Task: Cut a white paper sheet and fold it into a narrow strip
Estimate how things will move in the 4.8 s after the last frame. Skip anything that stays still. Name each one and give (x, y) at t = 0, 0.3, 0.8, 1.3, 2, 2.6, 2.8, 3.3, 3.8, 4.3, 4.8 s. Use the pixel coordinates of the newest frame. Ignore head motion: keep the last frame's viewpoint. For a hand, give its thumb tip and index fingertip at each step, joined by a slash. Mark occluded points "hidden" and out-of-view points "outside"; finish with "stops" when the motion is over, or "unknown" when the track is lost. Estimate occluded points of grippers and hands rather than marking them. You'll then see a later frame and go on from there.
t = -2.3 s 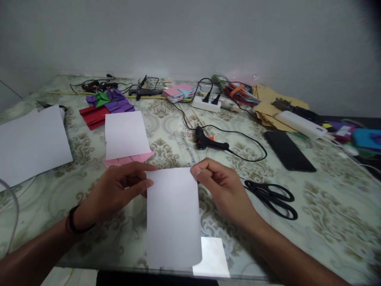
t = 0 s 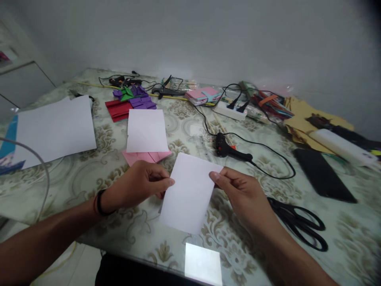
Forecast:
folded white paper sheet: (189, 193) (190, 195) (187, 205) (187, 203) (188, 205) (188, 204) (187, 204) (188, 207) (188, 205) (188, 204) (193, 192)
right hand: (209, 172)/(213, 187) (210, 171)/(215, 188) (202, 179)/(202, 188) (202, 181)/(206, 195) (202, 179)/(207, 195) (203, 177)/(213, 195) (207, 174)/(216, 192) (211, 173)/(219, 190) (216, 172)/(214, 184) (205, 175)/(210, 193) (212, 170)/(211, 183)

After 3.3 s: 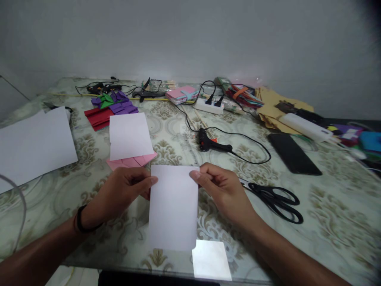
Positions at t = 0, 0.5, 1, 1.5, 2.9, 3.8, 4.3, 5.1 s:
folded white paper sheet: (173, 207) (172, 205) (174, 204) (178, 191) (193, 181) (171, 188) (174, 187) (174, 190)
left hand: (157, 179)/(152, 195) (158, 181)/(152, 195) (159, 177)/(156, 191) (162, 188)/(155, 200) (153, 177)/(157, 180) (155, 179)/(146, 196) (156, 179)/(150, 194) (155, 178)/(151, 193)
right hand: (191, 170)/(201, 185) (195, 169)/(196, 180) (187, 173)/(194, 189) (193, 167)/(194, 179) (219, 164)/(192, 172) (183, 185)/(180, 185) (183, 184)/(184, 186) (186, 176)/(198, 192)

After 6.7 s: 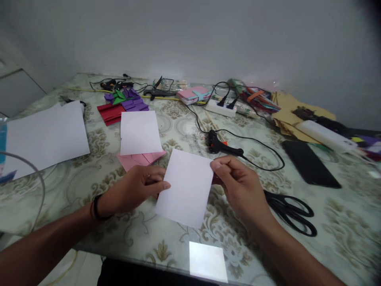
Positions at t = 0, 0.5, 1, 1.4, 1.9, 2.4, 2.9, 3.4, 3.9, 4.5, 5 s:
folded white paper sheet: (186, 188) (185, 184) (186, 182) (183, 177) (186, 177) (185, 176) (183, 168) (180, 162) (184, 169) (181, 210) (175, 230)
left hand: (170, 185)/(171, 188) (168, 190)/(176, 161) (168, 192)/(173, 156) (167, 188)/(171, 153) (167, 189)/(171, 153) (167, 191)/(169, 152) (165, 188)/(165, 146) (163, 184)/(163, 141) (165, 189)/(167, 144) (172, 197)/(173, 186) (174, 203)/(177, 209)
right hand: (211, 162)/(210, 167) (207, 164)/(209, 172) (205, 166)/(206, 173) (196, 174)/(197, 187) (195, 174)/(205, 190) (197, 173)/(207, 190) (196, 173)/(205, 191) (195, 175)/(198, 183) (200, 171)/(202, 181) (186, 193)/(191, 204) (179, 206)/(183, 212)

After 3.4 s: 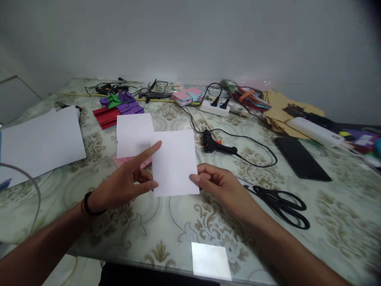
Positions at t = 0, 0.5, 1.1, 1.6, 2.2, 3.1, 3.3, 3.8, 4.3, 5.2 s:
folded white paper sheet: (175, 163) (178, 169) (177, 210) (171, 230) (157, 195) (175, 208) (183, 203) (173, 212) (168, 222) (168, 189)
left hand: (159, 185)/(158, 143) (161, 189)/(162, 146) (168, 198)/(169, 186) (171, 203)/(173, 209) (154, 173)/(150, 179) (161, 188)/(160, 193) (149, 175)/(146, 179) (164, 192)/(165, 198) (166, 198)/(167, 206) (162, 178)/(157, 183)
right hand: (190, 175)/(193, 183) (194, 171)/(198, 180) (182, 193)/(187, 203) (175, 206)/(180, 212) (196, 174)/(199, 182) (187, 195)/(194, 204) (194, 186)/(201, 195) (182, 193)/(182, 199) (179, 199)/(181, 206) (190, 177)/(193, 186)

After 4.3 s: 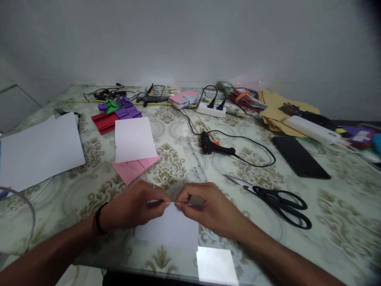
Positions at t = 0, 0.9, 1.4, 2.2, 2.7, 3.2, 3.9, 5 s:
folded white paper sheet: (168, 226) (167, 193) (166, 221) (162, 226) (162, 207) (166, 197) (168, 222) (167, 231)
left hand: (166, 202)/(167, 210) (161, 182)/(156, 187) (168, 201)/(164, 207) (168, 204)/(168, 210) (164, 184)/(164, 189) (165, 180)/(164, 184) (163, 195)/(162, 203) (167, 205)/(166, 209)
right hand: (179, 203)/(181, 210) (188, 181)/(192, 189) (181, 192)/(185, 205) (181, 194)/(186, 204) (186, 181)/(189, 189) (188, 178)/(195, 188) (181, 192)/(181, 193) (177, 207)/(174, 212)

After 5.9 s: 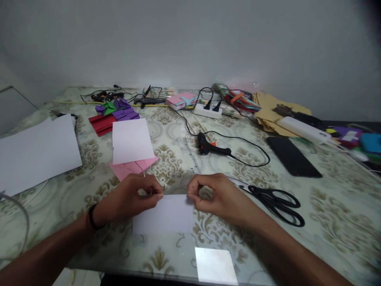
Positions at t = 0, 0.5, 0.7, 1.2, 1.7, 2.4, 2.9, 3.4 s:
folded white paper sheet: (165, 214) (167, 228) (168, 229) (180, 208) (170, 224) (155, 192) (166, 175) (173, 188)
left hand: (158, 195)/(160, 200) (165, 204)/(168, 207) (165, 206)/(167, 210) (146, 170)/(145, 175) (162, 199)/(166, 203) (146, 175)/(144, 180) (146, 163)/(144, 166) (170, 215)/(169, 169)
right hand: (193, 198)/(194, 201) (177, 206)/(177, 211) (178, 207)/(178, 212) (191, 191)/(191, 195) (179, 205)/(179, 210) (198, 187)/(202, 193) (184, 179)/(184, 191) (179, 192)/(185, 201)

